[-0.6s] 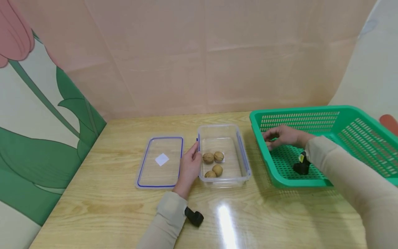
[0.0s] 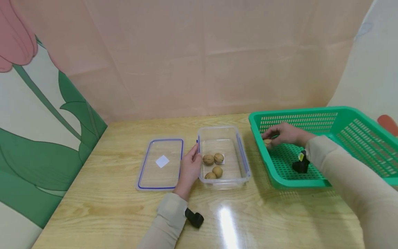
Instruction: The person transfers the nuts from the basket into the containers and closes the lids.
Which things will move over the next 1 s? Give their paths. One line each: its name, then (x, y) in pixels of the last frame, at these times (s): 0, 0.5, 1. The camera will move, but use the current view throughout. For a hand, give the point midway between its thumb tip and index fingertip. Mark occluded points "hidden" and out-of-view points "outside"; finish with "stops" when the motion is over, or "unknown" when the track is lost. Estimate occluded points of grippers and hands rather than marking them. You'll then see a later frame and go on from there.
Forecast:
light brown walnut: (267, 143) (265, 129) (260, 119)
right hand: (272, 143) (273, 127) (268, 117)

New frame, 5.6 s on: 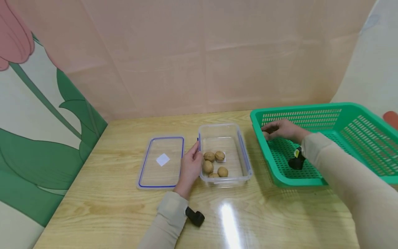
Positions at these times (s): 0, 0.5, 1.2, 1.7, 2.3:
brown walnut: (266, 135) (267, 137) (267, 127) (265, 118) (261, 109)
right hand: (271, 134) (270, 139) (272, 128) (270, 120) (263, 112)

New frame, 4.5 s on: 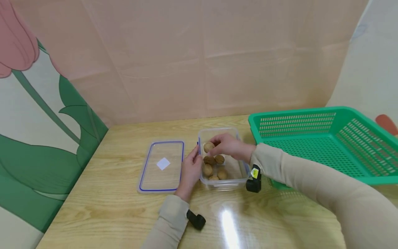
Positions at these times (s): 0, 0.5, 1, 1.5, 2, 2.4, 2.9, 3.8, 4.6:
brown walnut: (209, 147) (208, 155) (206, 156) (207, 160) stops
clear lid with blue trim: (162, 166) (162, 166) (162, 166) (162, 166) (162, 166) (162, 166) (160, 165) (153, 164) (205, 157)
left hand: (207, 150) (207, 150) (204, 149) (153, 149) (133, 157) (140, 159) (144, 161) (138, 158) (187, 151)
right hand: (215, 151) (214, 158) (213, 155) (211, 131) (182, 142) (186, 153) (189, 157) (186, 150) (237, 146)

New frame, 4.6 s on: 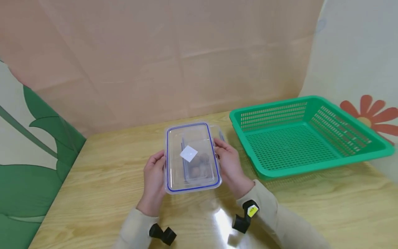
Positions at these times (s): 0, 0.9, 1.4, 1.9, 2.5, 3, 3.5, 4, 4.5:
clear lid with blue trim: (192, 157) (192, 126) (198, 126) (196, 134) (202, 145) (207, 151) stops
left hand: (173, 154) (174, 136) (169, 137) (170, 139) (181, 151) (190, 159) stops
right hand: (221, 143) (228, 125) (237, 122) (231, 127) (235, 148) (239, 153) stops

